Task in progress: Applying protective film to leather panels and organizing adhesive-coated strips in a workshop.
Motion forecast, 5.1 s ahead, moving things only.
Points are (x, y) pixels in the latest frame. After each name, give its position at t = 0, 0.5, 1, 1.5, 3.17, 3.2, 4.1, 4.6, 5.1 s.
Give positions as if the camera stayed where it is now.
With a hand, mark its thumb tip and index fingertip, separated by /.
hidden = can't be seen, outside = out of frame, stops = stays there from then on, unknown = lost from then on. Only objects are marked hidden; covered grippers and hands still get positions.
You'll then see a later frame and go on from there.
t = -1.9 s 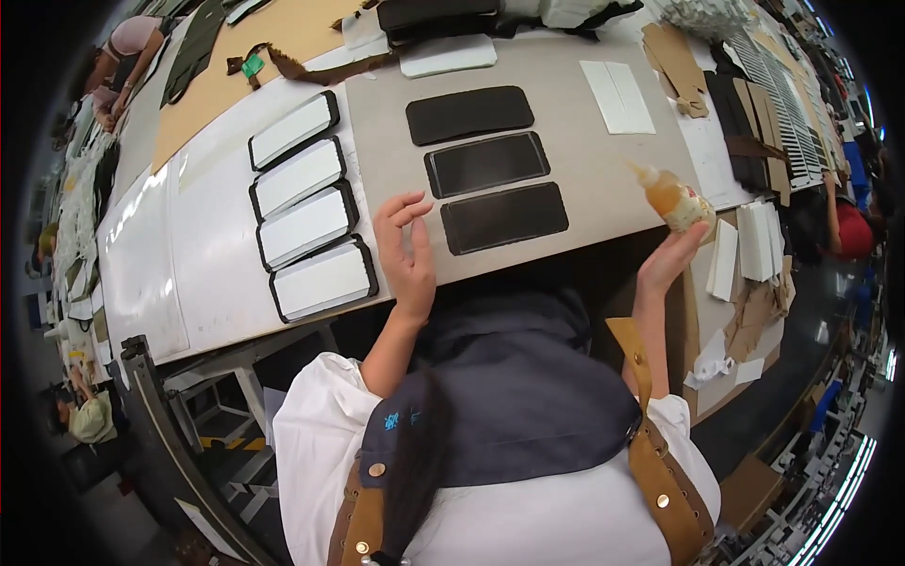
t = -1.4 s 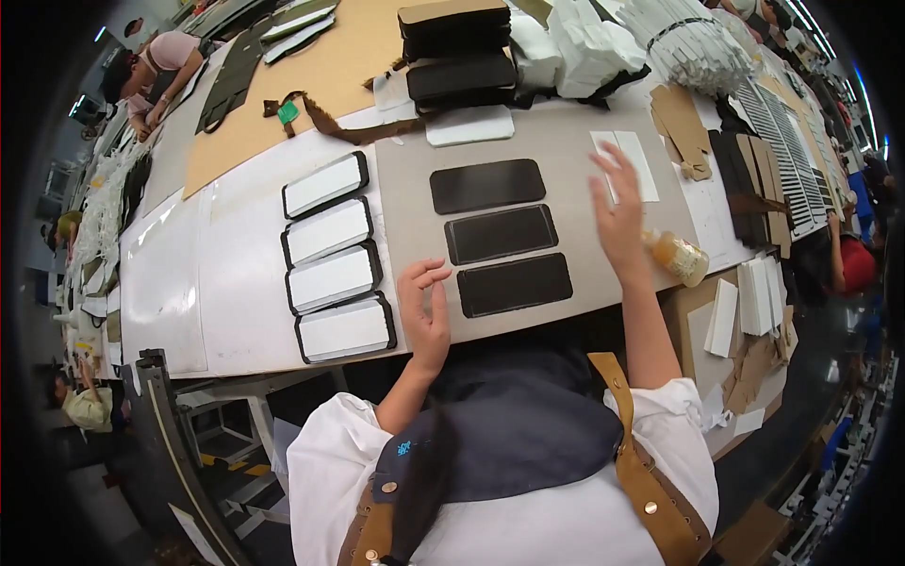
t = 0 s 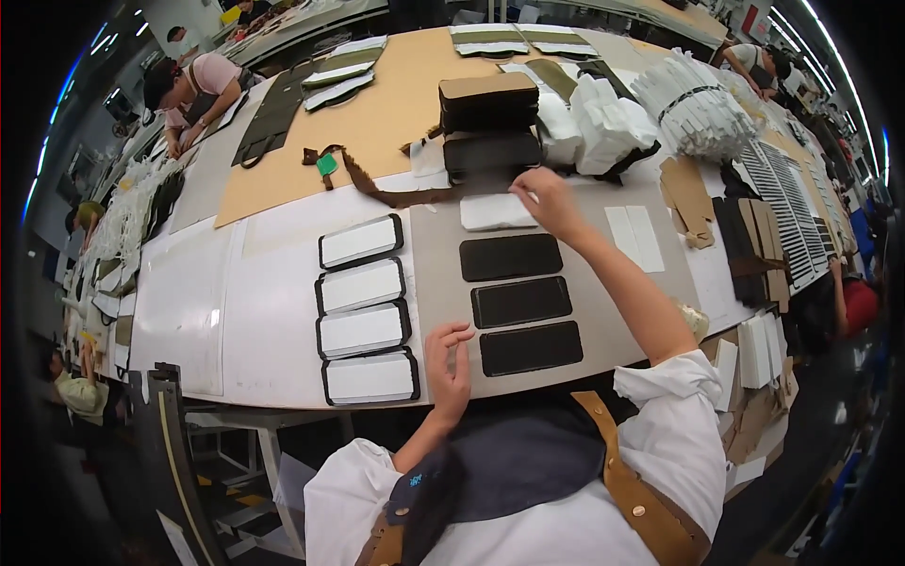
batch of white film sheets: hidden hidden (600, 104) (608, 105) (496, 206) (494, 206) (504, 209) stops
batch of white film sheets: hidden hidden hidden hidden hidden hidden (601, 114) (600, 95) (497, 181)
right hand: (513, 190)/(518, 188) (595, 131)/(629, 103) (592, 142)/(601, 117) (639, 111)/(632, 115) (517, 198)/(525, 178) (510, 202)/(518, 177) (602, 140)/(612, 128) (629, 107)/(625, 106) (538, 160)/(524, 166)

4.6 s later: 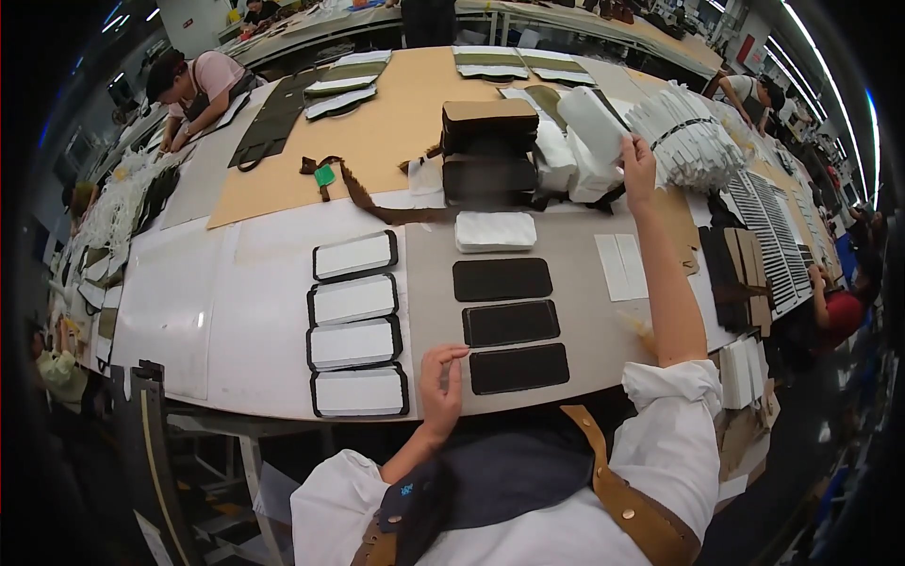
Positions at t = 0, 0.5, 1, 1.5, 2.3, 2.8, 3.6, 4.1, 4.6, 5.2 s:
batch of white film sheets: (594, 125) (493, 203) (488, 223) (494, 229) stops
thin translucent film sheet: hidden hidden hidden (481, 223) (515, 286) (492, 316) (522, 334) (523, 366) stops
left hand: (458, 361)/(463, 355) (458, 360)/(464, 353) (461, 361)/(469, 353) (448, 361)/(457, 353) (516, 323)/(516, 303) (490, 323)/(496, 305) (489, 336)/(497, 336) (485, 382)/(471, 380) (480, 379)/(467, 380) (480, 376)/(466, 377)
right hand: (620, 137)/(615, 135) (530, 184)/(516, 190) (493, 226)/(496, 211) (479, 224)/(483, 220) (534, 290)/(523, 292) (502, 326)/(510, 313) (556, 338)/(553, 327) (554, 367)/(570, 368) stops

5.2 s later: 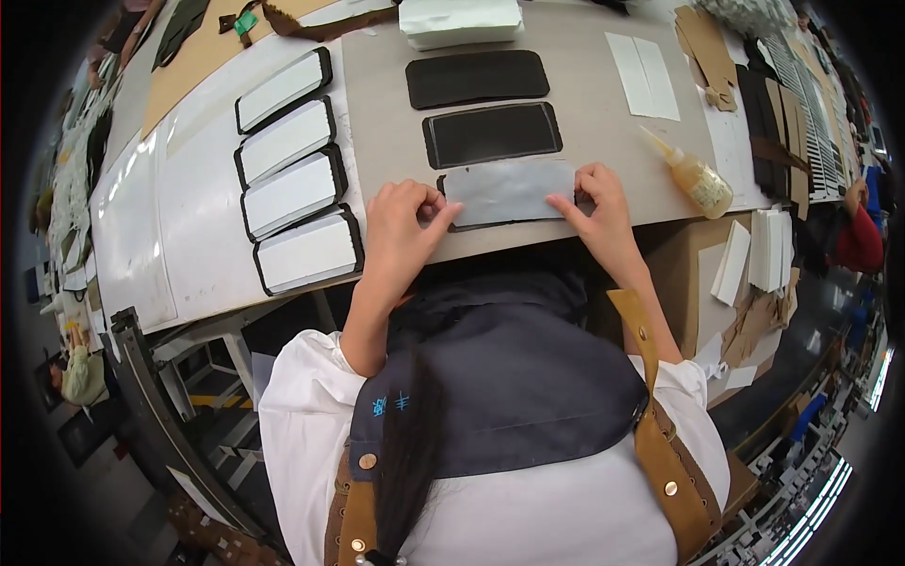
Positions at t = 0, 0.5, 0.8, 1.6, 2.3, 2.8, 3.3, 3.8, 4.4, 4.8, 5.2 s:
thin translucent film sheet: hidden hidden hidden hidden hidden hidden hidden hidden hidden (454, 15) outside
left hand: (456, 209)/(438, 211) (457, 213)/(438, 216) (458, 213)/(438, 216) (456, 213)/(441, 214) (455, 209)/(452, 181) (525, 262)/(518, 191) (501, 272)/(490, 198) (493, 266)/(500, 210) (457, 218)/(438, 221) (445, 220)/(428, 224) (453, 197)/(442, 174)
right hand: (550, 199)/(576, 195) (551, 200)/(573, 196) (550, 200)/(573, 196) (555, 194)/(575, 194) (564, 192)/(582, 158) (528, 226)/(532, 170) (516, 261)/(536, 186) (544, 226)/(553, 168) (496, 7)/outside (460, 23)/(469, 16) outside

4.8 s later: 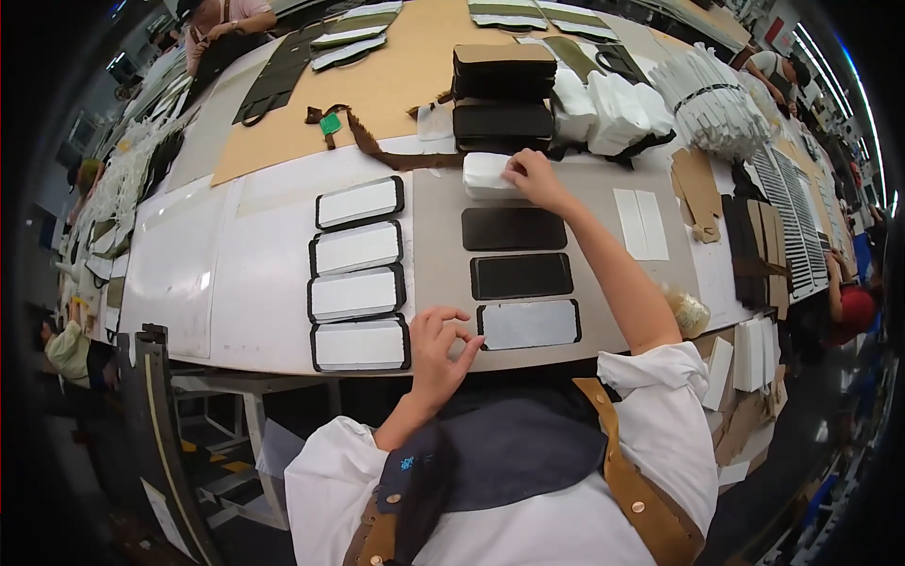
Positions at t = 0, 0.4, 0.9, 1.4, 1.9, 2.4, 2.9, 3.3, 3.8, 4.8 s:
thin translucent film sheet: (499, 168) (546, 136) (507, 249) (523, 269) (526, 274) stops
left hand: (478, 340)/(465, 341) (489, 322)/(482, 303) (500, 246)/(508, 235) (500, 268)/(496, 260) (489, 287)/(471, 289) (488, 287)/(470, 291) (487, 287)/(471, 289) (487, 287)/(472, 286) (482, 284)/(469, 268) (508, 313)/(485, 263)
right hand: (503, 176)/(511, 171) (563, 131)/(550, 137) (538, 262)/(542, 239) (561, 271)/(563, 274) (561, 278)/(577, 278) (555, 283)/(572, 283) (554, 281)/(571, 283) (554, 281)/(571, 283) (558, 279)/(572, 272) (545, 312)/(565, 261)

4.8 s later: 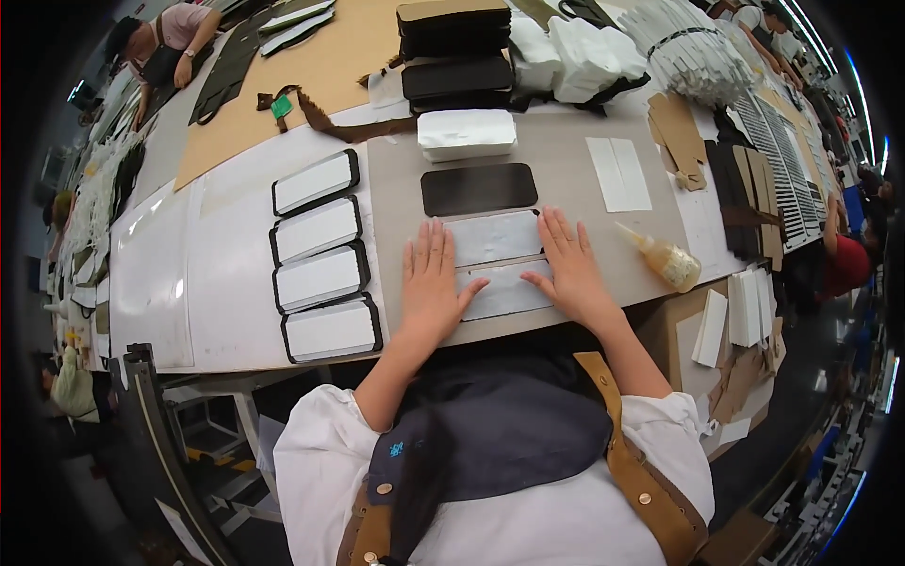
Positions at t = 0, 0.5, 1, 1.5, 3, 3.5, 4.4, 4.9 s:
white adhesive strip: (631, 174) (631, 174) (631, 174) hidden (461, 229) (503, 273) (500, 289) (501, 289)
white adhesive strip: (605, 174) (605, 174) (605, 174) (592, 163) (586, 183) stops
left hand: (483, 279)/(452, 228) (477, 267)/(456, 233) (484, 248)/(484, 222) (441, 247)/(436, 222) (437, 226)/(434, 213) (435, 290)/(431, 271) (452, 311)/(447, 295) (451, 311)/(446, 294)
right hand: (522, 274)/(538, 217) (612, 197)/(621, 183) (604, 186)/(611, 179) (611, 163)/(613, 142) (500, 245)/(496, 195) (539, 284)/(532, 247) (535, 302)/(523, 267) (534, 302)/(523, 266)

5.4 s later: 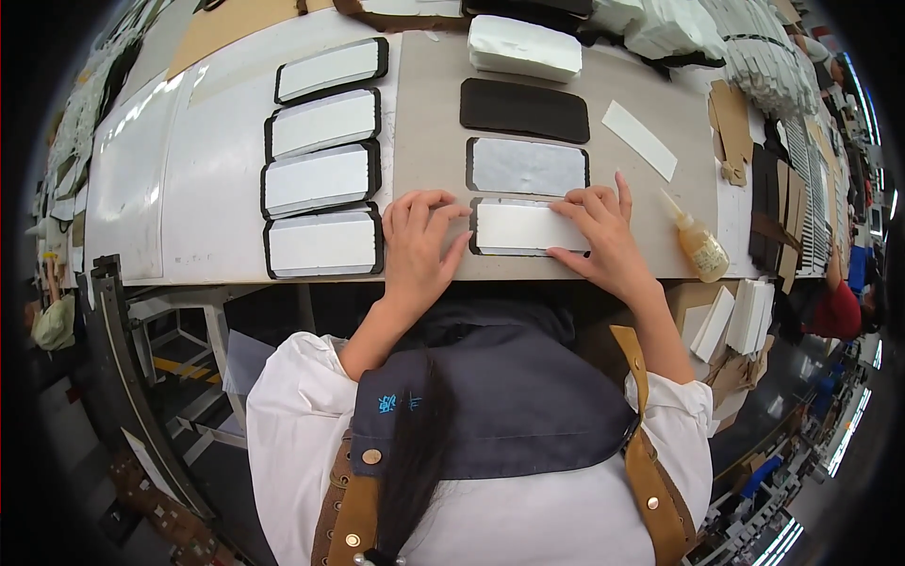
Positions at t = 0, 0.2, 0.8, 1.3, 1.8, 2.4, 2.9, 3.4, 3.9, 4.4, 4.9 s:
white adhesive strip: (639, 140) (639, 140) (639, 140) (639, 140) (639, 140) (639, 140) (639, 140) (639, 140) (638, 135) (522, 205) (540, 159)
left hand: (461, 236)/(462, 211) (464, 236)/(466, 211) (471, 238)/(476, 214) (482, 241)/(483, 215) (480, 240)/(482, 216) (479, 240)/(481, 216) (516, 277)/(520, 214) (505, 290)/(491, 216) (509, 276)/(484, 207) (491, 193)/(501, 189) (476, 192)/(464, 167)
right hand: (559, 248)/(557, 207) (559, 248)/(556, 208) (555, 252)/(557, 209) (553, 252)/(555, 208) (581, 239)/(587, 202) (588, 245)/(586, 227) (513, 280)/(527, 218) (633, 172)/(642, 147) (648, 137)/(656, 131) (548, 229)/(554, 208) (553, 189)/(563, 144)

